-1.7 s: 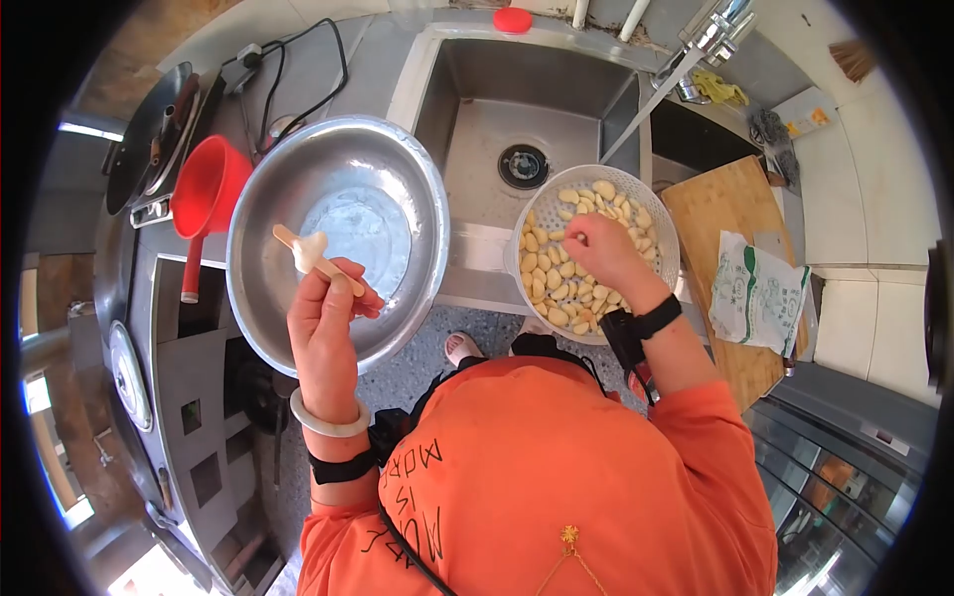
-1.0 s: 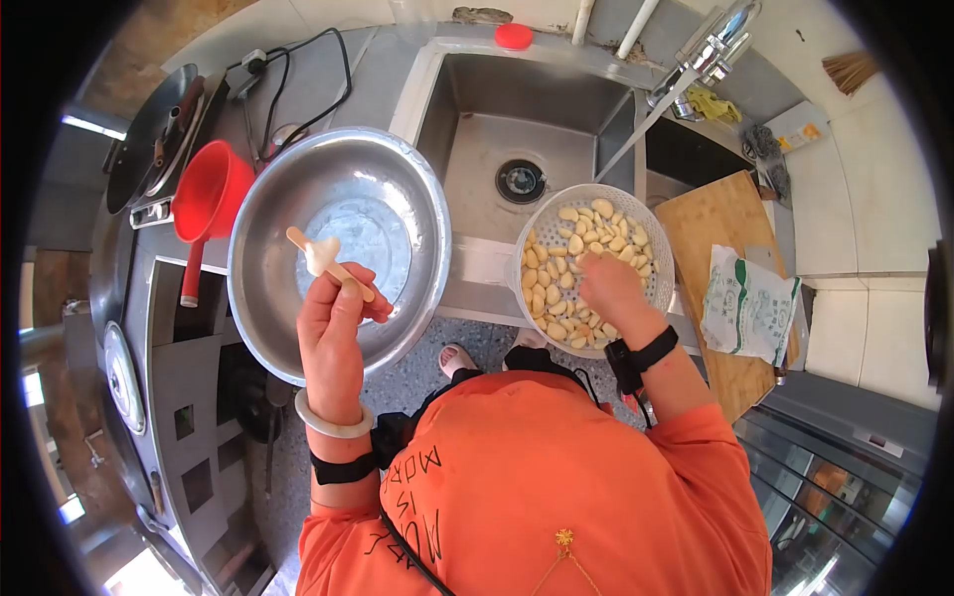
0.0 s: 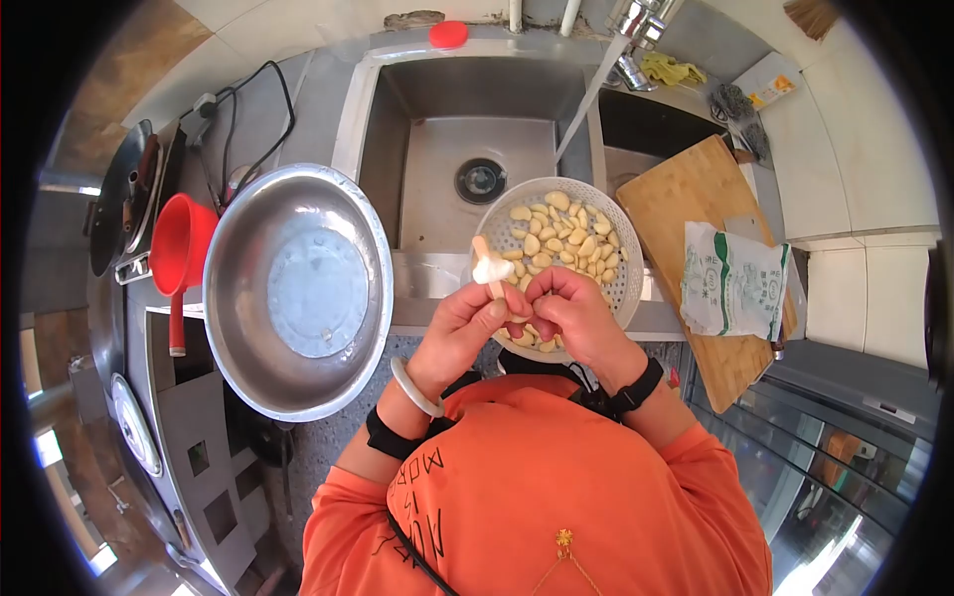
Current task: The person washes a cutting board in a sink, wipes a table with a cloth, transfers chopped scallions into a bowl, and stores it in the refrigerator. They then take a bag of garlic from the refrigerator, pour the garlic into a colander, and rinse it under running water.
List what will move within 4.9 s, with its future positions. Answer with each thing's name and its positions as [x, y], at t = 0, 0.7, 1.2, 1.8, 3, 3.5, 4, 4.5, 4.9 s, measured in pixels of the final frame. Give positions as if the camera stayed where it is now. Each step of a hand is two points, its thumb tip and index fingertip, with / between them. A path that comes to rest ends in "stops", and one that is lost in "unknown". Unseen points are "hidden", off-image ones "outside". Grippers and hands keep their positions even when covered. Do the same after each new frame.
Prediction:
ice cream on a wooden stick: [492, 273] [462, 276] [395, 278] [404, 267] [442, 272] [532, 286] [541, 284] [553, 274] [378, 302]
left hand: [506, 303]/[523, 312] [483, 311]/[501, 311] [420, 312]/[438, 307] [428, 300]/[445, 301] [459, 308]/[476, 305] [529, 310]/[541, 304] [544, 324]/[549, 334] [553, 296]/[557, 284] [401, 327]/[411, 309]
right hand: [538, 306]/[531, 301] [584, 177]/[579, 181] [515, 250]/[513, 246] [543, 234]/[529, 236] [556, 283]/[557, 296] [556, 292]/[548, 304] [570, 313]/[559, 317] [608, 190]/[602, 188] [589, 148]/[582, 124]

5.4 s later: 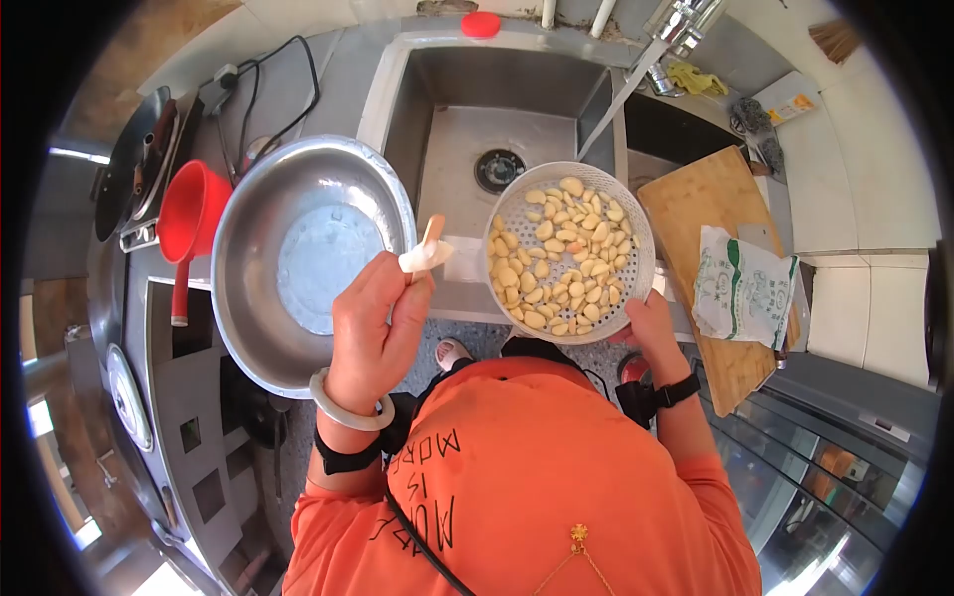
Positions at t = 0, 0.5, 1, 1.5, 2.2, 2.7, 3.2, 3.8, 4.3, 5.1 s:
white colander of garlic cloves: [569, 252] [591, 126] [609, 126] [601, 127] [599, 118] [577, 105] [591, 124] [581, 226] [575, 224] [570, 225]
ice cream on a wooden stick: [425, 255] [398, 305] hidden hidden hidden hidden [397, 141] [483, 203] [482, 204] [475, 204]
left hand: [420, 282]/[417, 292] [356, 320]/[372, 295] [500, 493]/[506, 519] [548, 557]/[572, 588] [643, 541]/[661, 552] [666, 487]/[660, 515] [440, 207]/[457, 195] [504, 238]/[492, 238] [497, 235]/[485, 240] [492, 236]/[485, 233]
right hand: [631, 298]/[622, 291] [651, 178]/[645, 175] [676, 193]/[663, 184] [670, 195]/[657, 188] [667, 180]/[654, 171] [650, 153]/[640, 143] [666, 179]/[653, 165] [658, 255]/[650, 237] [587, 277]/[588, 276] [586, 182]/[587, 192]

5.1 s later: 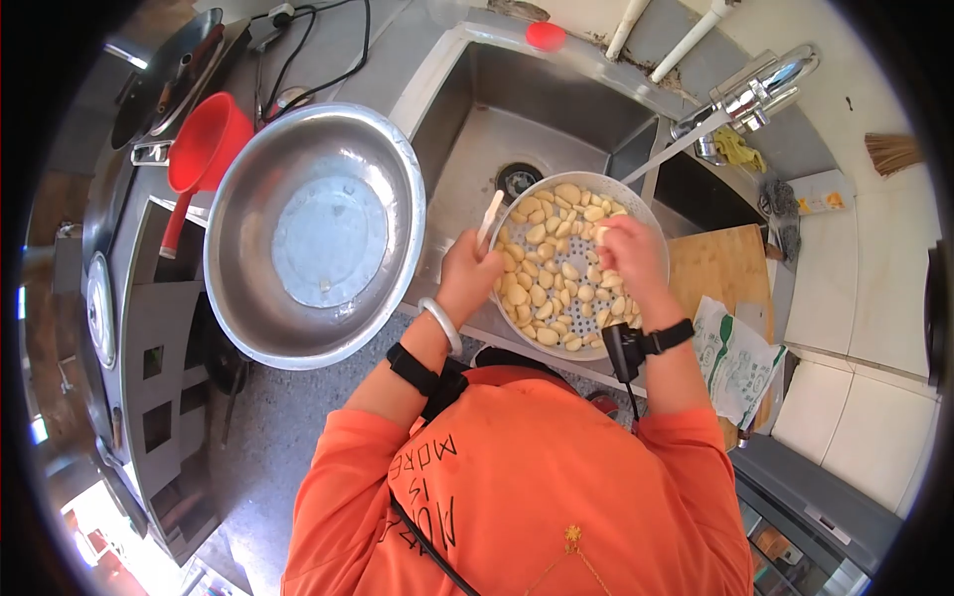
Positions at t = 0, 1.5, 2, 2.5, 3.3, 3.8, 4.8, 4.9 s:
white colander of garlic cloves: [578, 264] [592, 181] [607, 178] [598, 104] outside outside [173, 590] [170, 587]
ice cream on a wooden stick: [490, 218] [470, 137] [488, 117] [214, 319] outside outside outside hidden
left hand: [499, 254]/[492, 249] [493, 176]/[498, 182] [509, 153]/[504, 173] [245, 354]/[279, 356] outside outside outside outside
right hand: [607, 228]/[604, 237] [676, 201]/[661, 220] [695, 212]/[678, 219] [711, 174]/[686, 173] [158, 549]/[170, 551] [223, 544]/[226, 545] outside outside

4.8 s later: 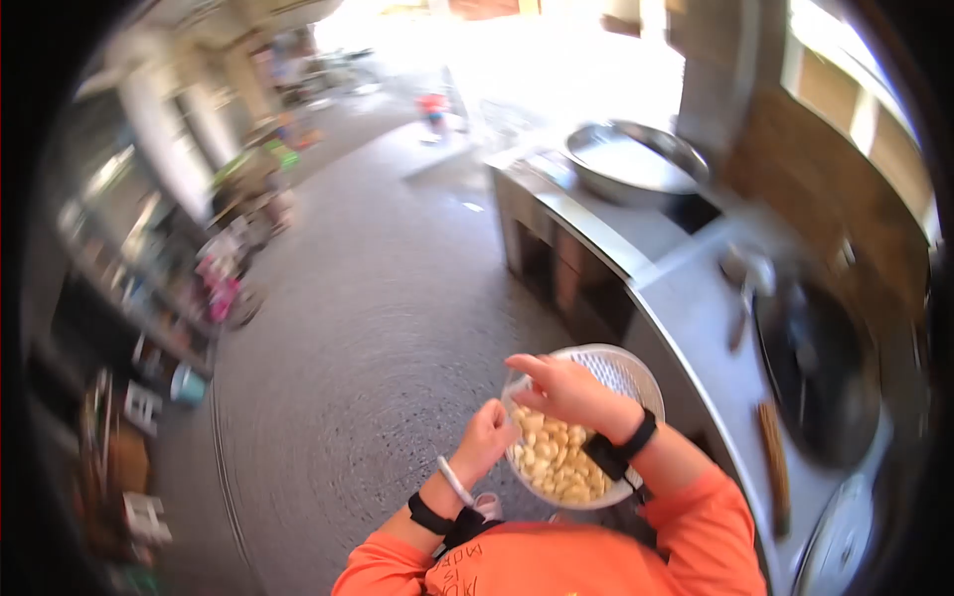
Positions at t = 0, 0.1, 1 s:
white colander of garlic cloves: [581, 428] [591, 430] [598, 441]
left hand: [513, 425]/[508, 420] [531, 424]/[526, 418] [530, 425]/[539, 390]
right hand: [521, 397]/[512, 362] [537, 380]/[545, 371] [656, 563]/[656, 562]

